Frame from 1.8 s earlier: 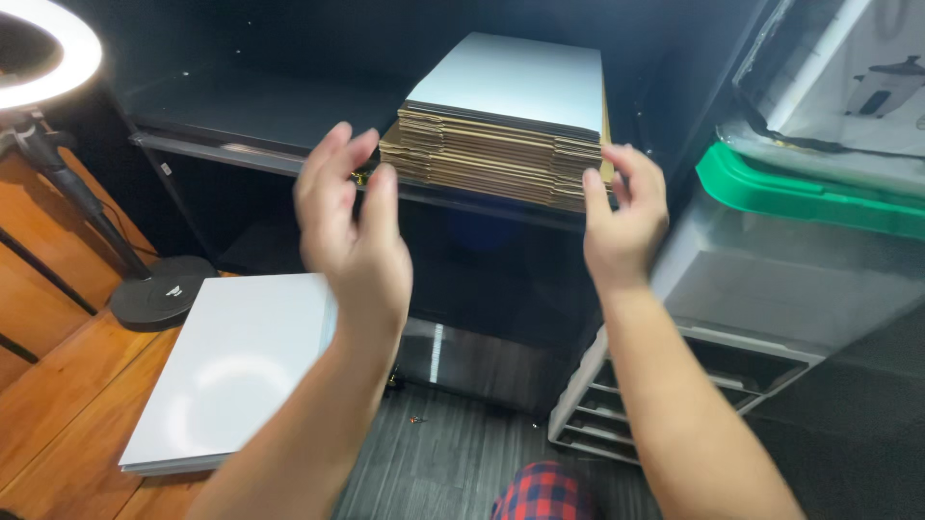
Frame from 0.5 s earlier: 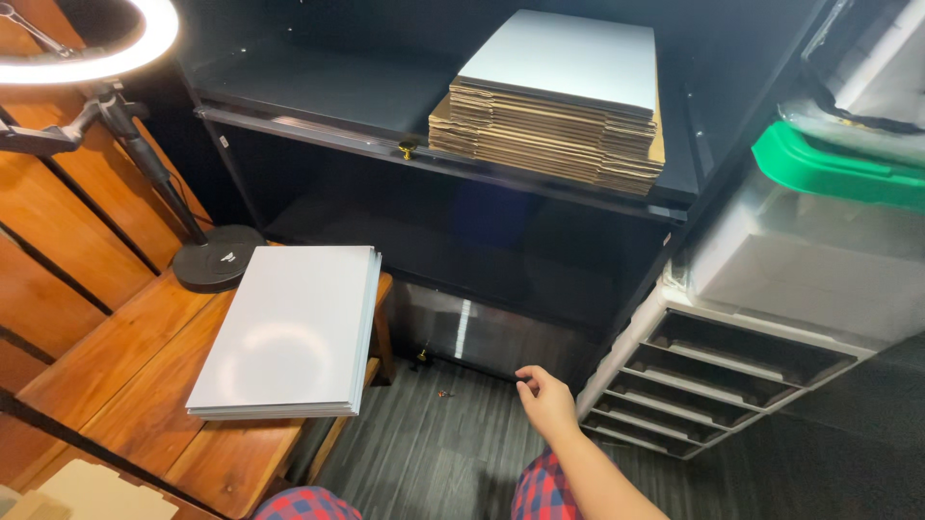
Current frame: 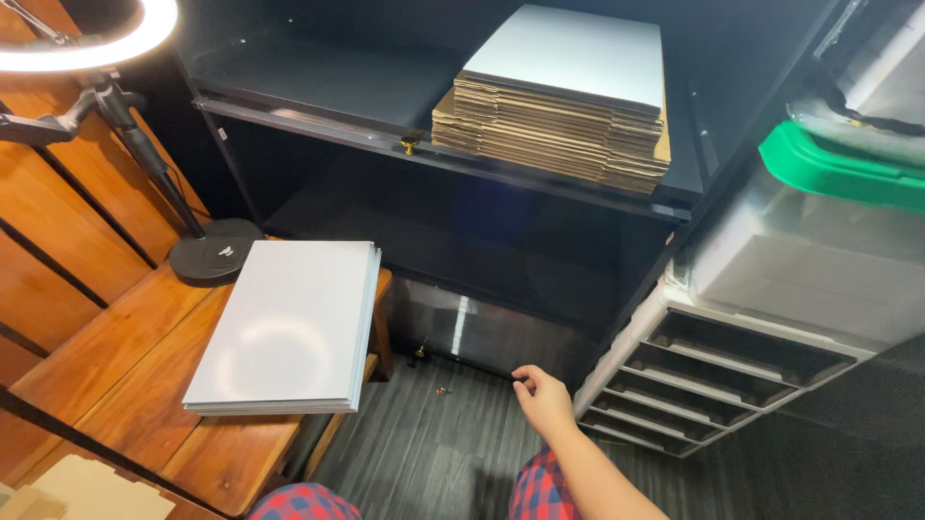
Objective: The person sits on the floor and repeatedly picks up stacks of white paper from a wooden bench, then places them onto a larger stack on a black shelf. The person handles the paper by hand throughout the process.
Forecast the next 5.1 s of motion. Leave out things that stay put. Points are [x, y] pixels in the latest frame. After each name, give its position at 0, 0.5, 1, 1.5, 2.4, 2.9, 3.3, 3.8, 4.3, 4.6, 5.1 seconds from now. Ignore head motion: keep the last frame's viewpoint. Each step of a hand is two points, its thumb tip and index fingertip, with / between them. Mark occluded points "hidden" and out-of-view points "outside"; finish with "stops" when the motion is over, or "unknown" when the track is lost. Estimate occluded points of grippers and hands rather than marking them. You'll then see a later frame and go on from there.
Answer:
glossy white paper sheet: [286, 322] [286, 322] [286, 322] [286, 322] [274, 315] [272, 311] [269, 315] [278, 317] [273, 326] [281, 328] [283, 326]
right hand: [518, 385]/[514, 378] [515, 383]/[511, 376] [446, 344]/[446, 341] [332, 399]/[337, 355] [321, 388]/[337, 356] [320, 369]/[343, 341] [321, 375]/[361, 342] [336, 377]/[362, 354] [357, 371]/[370, 340] [377, 356]/[382, 333] [402, 326]/[393, 337]

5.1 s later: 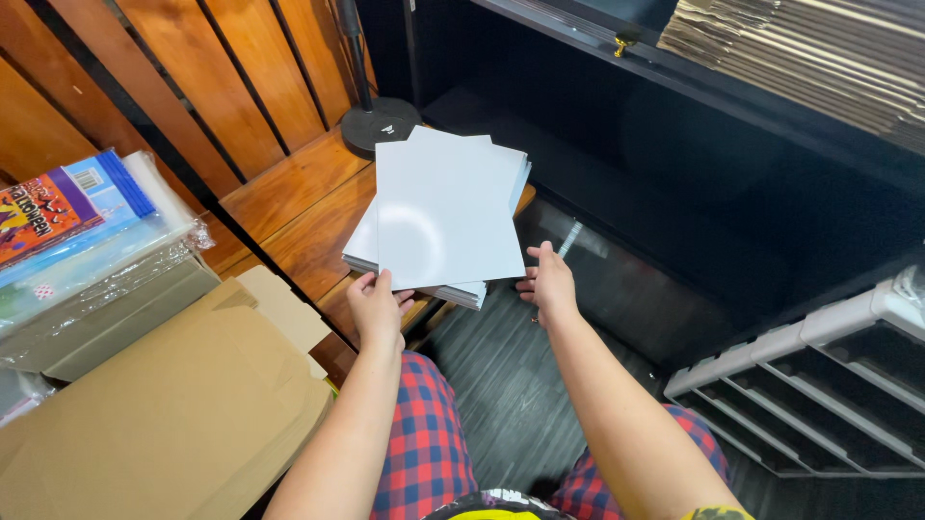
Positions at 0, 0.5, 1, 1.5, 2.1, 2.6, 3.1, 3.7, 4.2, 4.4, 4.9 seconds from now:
glossy white paper sheet: [444, 211] [443, 210] [439, 200] [438, 132] outside outside outside outside outside outside outside
left hand: [386, 270]/[369, 277] [399, 272]/[375, 268] [385, 258]/[360, 240] [363, 229]/[327, 188] outside outside outside outside outside outside outside
right hand: [544, 244]/[528, 252] [507, 258]/[512, 245] [511, 244]/[516, 220] [551, 206]/[546, 163] [859, 33]/outside outside outside outside outside outside outside

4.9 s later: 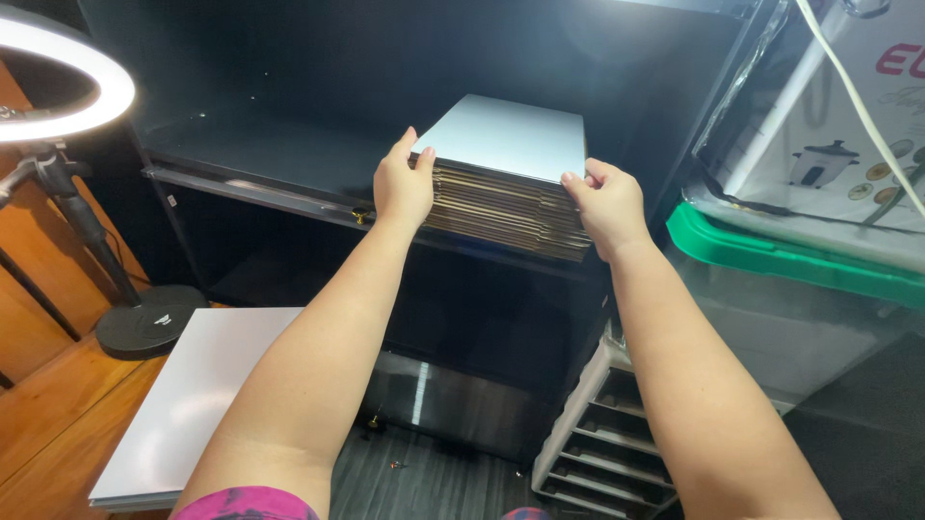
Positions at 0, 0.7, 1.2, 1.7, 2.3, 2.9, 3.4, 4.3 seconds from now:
left hand: [429, 151]/[412, 134] [435, 156]/[418, 137] [430, 157]/[421, 139] [373, 302]/[361, 276] [218, 463]/[203, 451] [229, 483]/[216, 452] stops
right hand: [571, 180]/[585, 171] [570, 186]/[579, 174] [573, 188]/[578, 178] [550, 229]/[590, 202] [381, 351]/[382, 340] [261, 492]/[277, 436] [253, 488]/[277, 438] [255, 475]/[280, 438]

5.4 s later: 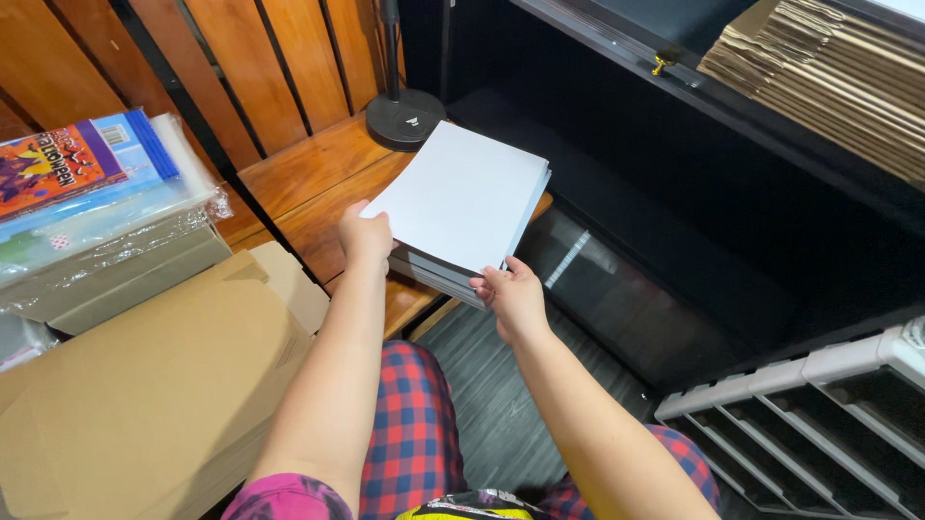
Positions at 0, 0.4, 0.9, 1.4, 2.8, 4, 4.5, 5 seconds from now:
glossy white paper sheet: [461, 196] [453, 202] [451, 209] [449, 208] [476, 126] outside outside outside
left hand: [387, 213]/[365, 203] [386, 237]/[368, 227] [398, 265]/[378, 256] [398, 267]/[376, 259] [389, 197]/[361, 161] outside outside outside
right hand: [487, 271]/[511, 264] [499, 278]/[516, 258] [521, 272]/[528, 255] [518, 269]/[526, 259] [586, 192]/[590, 167] outside outside outside

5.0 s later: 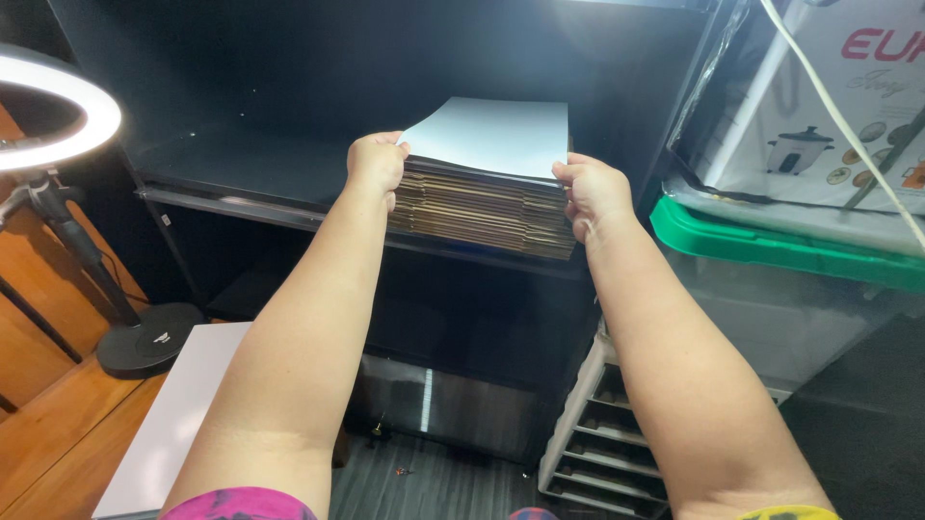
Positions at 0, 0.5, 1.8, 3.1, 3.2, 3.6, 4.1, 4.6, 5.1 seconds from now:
glossy white paper sheet: [494, 136] [494, 139] [496, 155] stops
glossy white paper sheet: [176, 413] [176, 413] [176, 413] [176, 413] [176, 413] [176, 413] [176, 413] [174, 428] [163, 432]
left hand: [405, 151]/[403, 142] [404, 154]/[401, 145] [376, 231]/[372, 215] [220, 500]/[211, 480] [225, 503]/[213, 478] [233, 498]/[210, 475] [234, 499]/[209, 477] [228, 492]/[196, 485] [184, 478]/[126, 492]
right hand: [549, 168]/[560, 159] [552, 171]/[561, 167] [558, 222]/[568, 204] [283, 482]/[287, 446] [272, 502]/[278, 453] [266, 497]/[280, 452] [264, 493]/[280, 454] [265, 478]/[282, 451] [264, 477]/[282, 456]

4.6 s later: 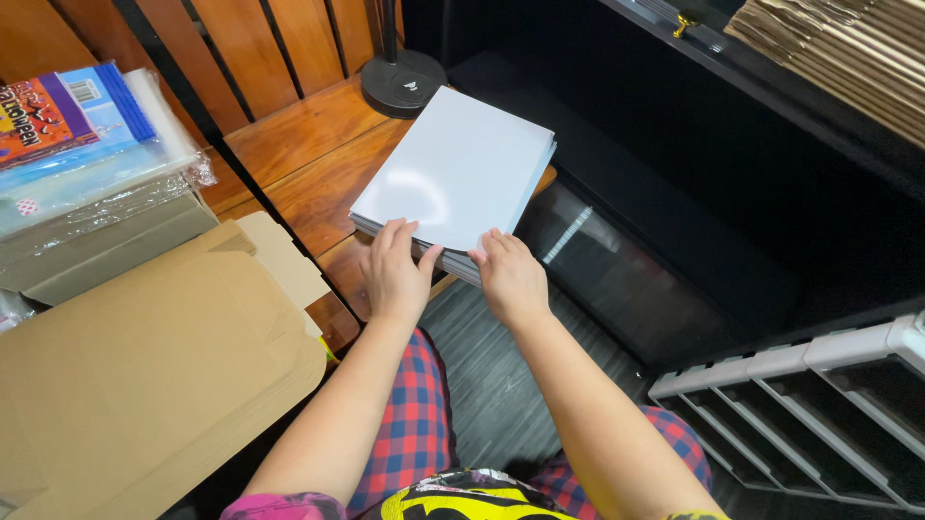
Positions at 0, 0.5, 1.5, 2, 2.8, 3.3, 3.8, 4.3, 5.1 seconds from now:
glossy white paper sheet: [457, 169] [453, 168] [458, 178] [451, 193] [449, 192] [449, 189] [468, 146] outside outside
left hand: [440, 247]/[418, 229] [415, 218]/[371, 206] [385, 230]/[364, 216] [388, 261]/[366, 248] [378, 256]/[365, 241] [388, 246]/[365, 231] [376, 201]/[358, 173] [424, 107]/[401, 58] outside
right hand: [469, 253]/[484, 238] [472, 252]/[486, 242] [505, 264]/[519, 246] [517, 267]/[526, 245] [523, 259]/[525, 252] [514, 256]/[520, 241] [548, 214]/[549, 187] [739, 110]/[735, 50] outside

